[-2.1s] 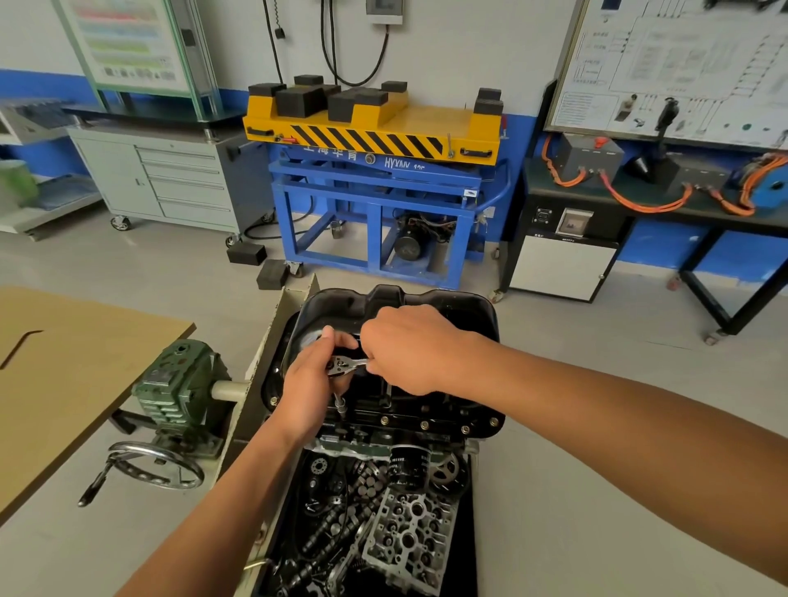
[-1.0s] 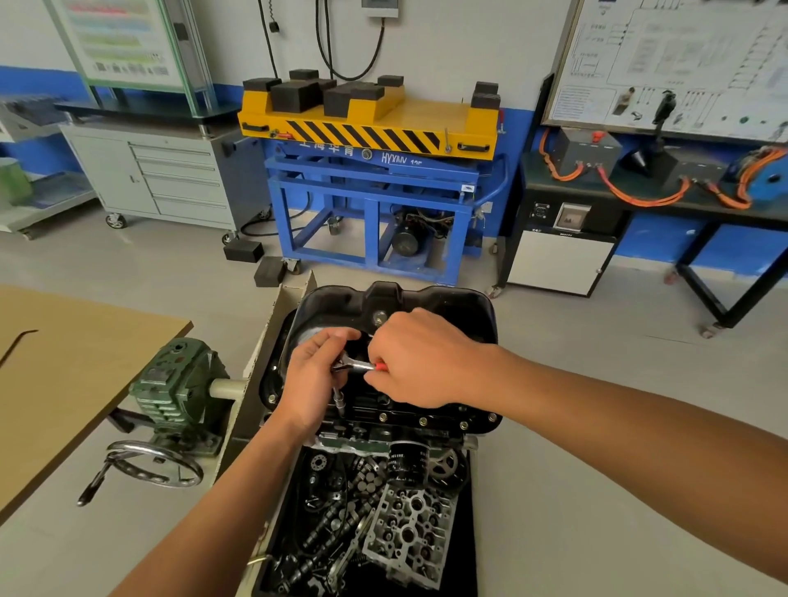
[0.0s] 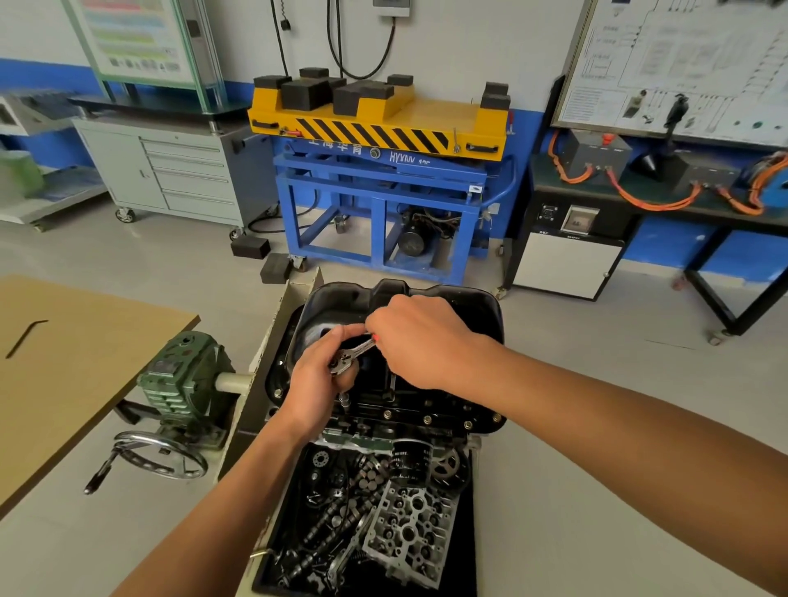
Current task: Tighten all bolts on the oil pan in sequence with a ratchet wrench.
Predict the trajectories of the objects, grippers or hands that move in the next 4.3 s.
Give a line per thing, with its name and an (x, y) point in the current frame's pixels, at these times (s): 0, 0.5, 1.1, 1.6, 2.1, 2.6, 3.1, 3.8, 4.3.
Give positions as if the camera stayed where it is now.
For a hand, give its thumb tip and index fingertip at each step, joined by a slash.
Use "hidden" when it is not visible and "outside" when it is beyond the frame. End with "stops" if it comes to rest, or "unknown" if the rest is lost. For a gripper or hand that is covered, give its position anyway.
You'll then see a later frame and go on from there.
ratchet wrench with red handle: (364, 346) (327, 325) (361, 379) (382, 375) (372, 340) (356, 325) (372, 345) (370, 403) (370, 331)
left hand: (339, 329)/(372, 330) (343, 325)/(362, 354) (338, 326)/(360, 333) (358, 338)/(388, 333) (354, 314)/(393, 332) (364, 323)/(387, 362) (353, 331)/(377, 345) (334, 317)/(375, 346) (334, 311)/(377, 352)
right hand: (381, 337)/(384, 338) (366, 331)/(317, 319) (346, 380)/(380, 376) (382, 381)/(401, 373) (377, 334)/(387, 335) (364, 326)/(352, 325) (379, 341)/(386, 343) (336, 371)/(338, 363) (346, 351)/(356, 367)

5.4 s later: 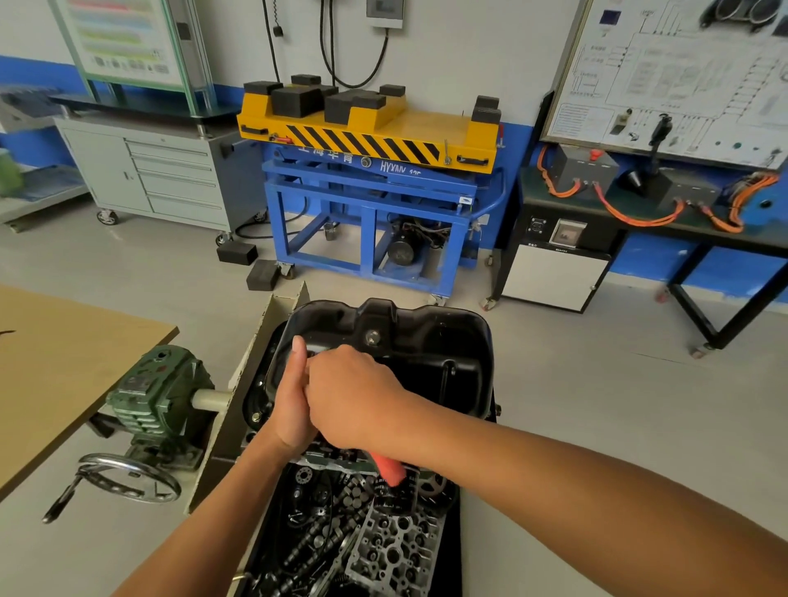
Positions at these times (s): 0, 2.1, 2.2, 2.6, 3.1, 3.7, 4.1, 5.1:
ratchet wrench with red handle: (376, 453) hidden (318, 398) (367, 398) (365, 380) (351, 359) (333, 348) (361, 370)

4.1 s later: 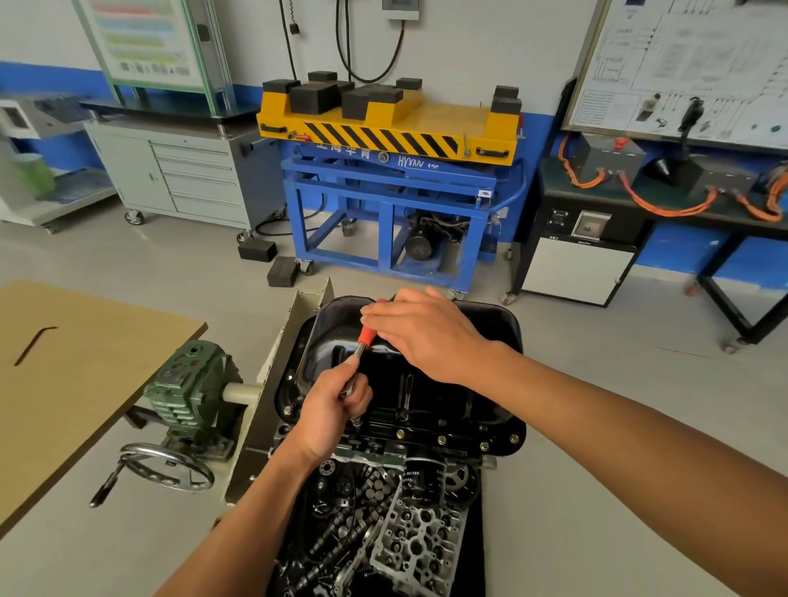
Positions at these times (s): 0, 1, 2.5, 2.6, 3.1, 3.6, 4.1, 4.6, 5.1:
ratchet wrench with red handle: (363, 343) (392, 365) (404, 373) (401, 366) (382, 350) (357, 339) (365, 337) (385, 356) (390, 391)
left hand: (359, 355)/(340, 397) (355, 348)/(342, 396) (360, 348)/(365, 381) (361, 348)/(350, 387) (358, 352)/(345, 393) (357, 343)/(343, 388) (358, 346)/(337, 392) (352, 347)/(340, 391) (353, 350)/(344, 390)
right hand: (381, 330)/(362, 318) (414, 365)/(405, 352) (424, 375)/(415, 358) (424, 369)/(417, 352) (422, 355)/(398, 324) (374, 321)/(342, 309) (383, 325)/(360, 310) (404, 357)/(403, 338) (393, 399)/(425, 406)

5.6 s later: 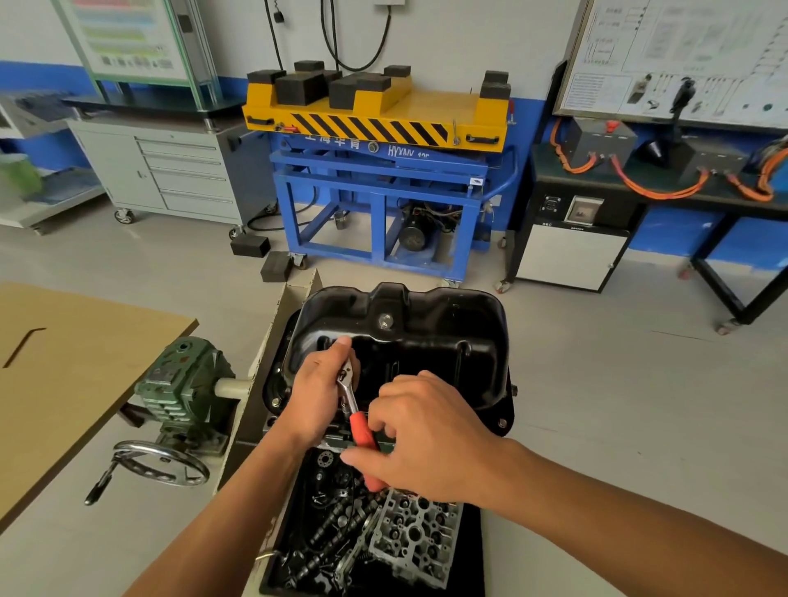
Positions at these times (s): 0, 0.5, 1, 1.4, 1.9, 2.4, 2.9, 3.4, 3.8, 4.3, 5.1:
ratchet wrench with red handle: (357, 418) (376, 405) (385, 375) (376, 353) (351, 337) (335, 334) (357, 337) (379, 358) (383, 403) (358, 428) (376, 360)
left hand: (348, 335)/(345, 387) (342, 340)/(347, 377) (342, 343)/(334, 383) (336, 343)/(326, 386) (328, 342)/(317, 384) (342, 339)/(349, 361) (341, 348)/(323, 384) (337, 337)/(328, 383) (350, 339)/(346, 385) (343, 344)/(342, 391) (341, 345)/(327, 387)
right hand: (341, 450)/(390, 449) (376, 424)/(411, 430) (397, 382)/(424, 384) (390, 343)/(390, 347) (365, 325)/(356, 323) (346, 311)/(336, 323) (368, 328)/(362, 318) (390, 356)/(404, 358) (382, 418)/(420, 423) (335, 455)/(386, 440) (390, 355)/(400, 356)

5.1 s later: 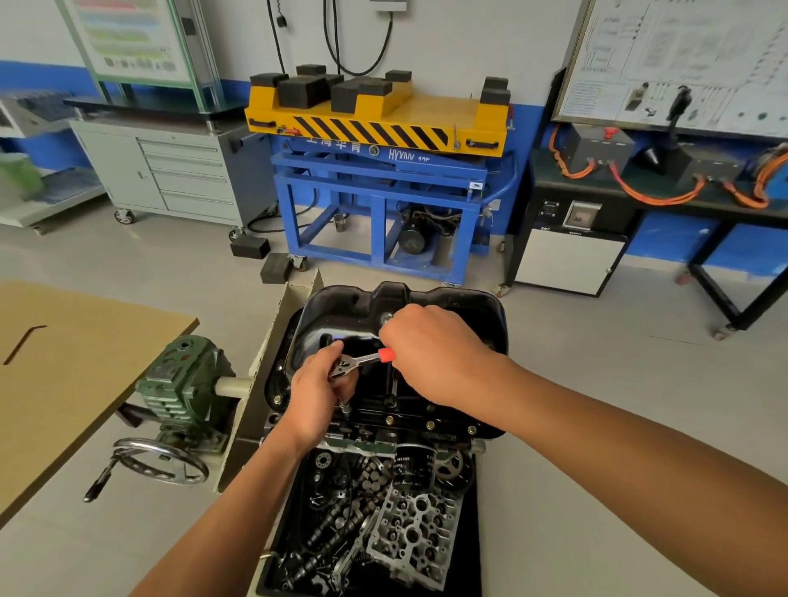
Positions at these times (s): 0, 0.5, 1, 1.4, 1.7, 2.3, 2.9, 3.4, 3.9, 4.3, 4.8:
ratchet wrench with red handle: (378, 357) (354, 338) (329, 338) (349, 334) (357, 343) (379, 386) (374, 402) (376, 353) (361, 337) (346, 329) (336, 330)
left hand: (344, 342)/(330, 383) (351, 341)/(337, 384) (361, 350)/(341, 389) (348, 343)/(325, 386) (341, 341)/(326, 382) (355, 326)/(350, 371) (355, 324)/(370, 352) (350, 331)/(376, 332) (361, 344)/(370, 321) (369, 349)/(367, 361) (359, 350)/(367, 363)
right hand: (392, 352)/(402, 352) (366, 338)/(348, 325) (350, 342)/(309, 334) (366, 341)/(341, 321) (371, 346)/(362, 328) (367, 386)/(409, 398) (353, 421)/(394, 411) (401, 342)/(390, 349) (388, 336)/(362, 331) (348, 336)/(340, 327) (364, 345)/(323, 315)

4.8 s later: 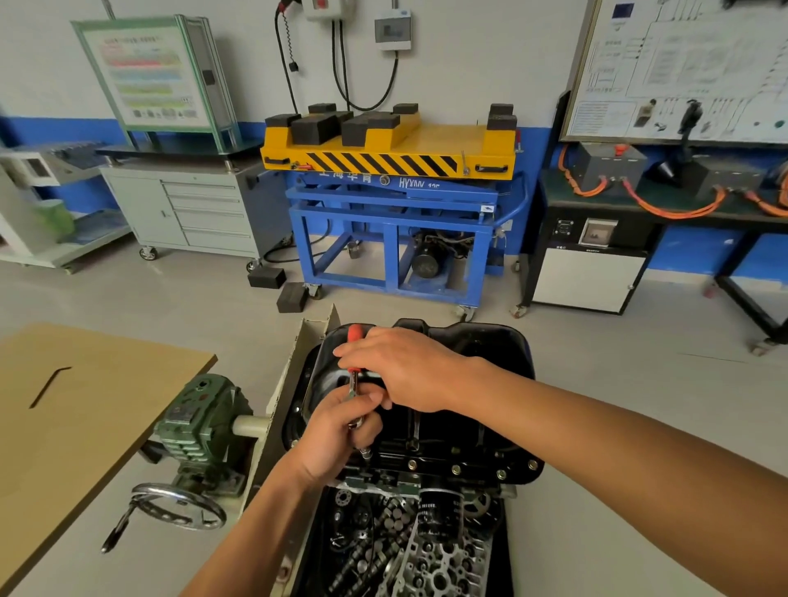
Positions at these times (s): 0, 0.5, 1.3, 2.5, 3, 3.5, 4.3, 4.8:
ratchet wrench with red handle: (353, 373) (351, 375) (379, 393) (404, 436) (391, 404) (371, 385) (349, 368) (373, 400)
left hand: (378, 395)/(387, 408) (381, 397)/(383, 411) (369, 392)/(379, 411) (372, 375)/(395, 390) (365, 384)/(393, 374) (362, 376)/(384, 394) (379, 425)/(353, 428) (368, 392)/(387, 391)
right hand: (383, 387)/(341, 357) (376, 376)/(335, 358) (397, 384)/(389, 387) (399, 444)/(432, 456) (423, 408)/(393, 392) (403, 398)/(362, 360) (386, 395)/(327, 376) (393, 416)/(373, 388)

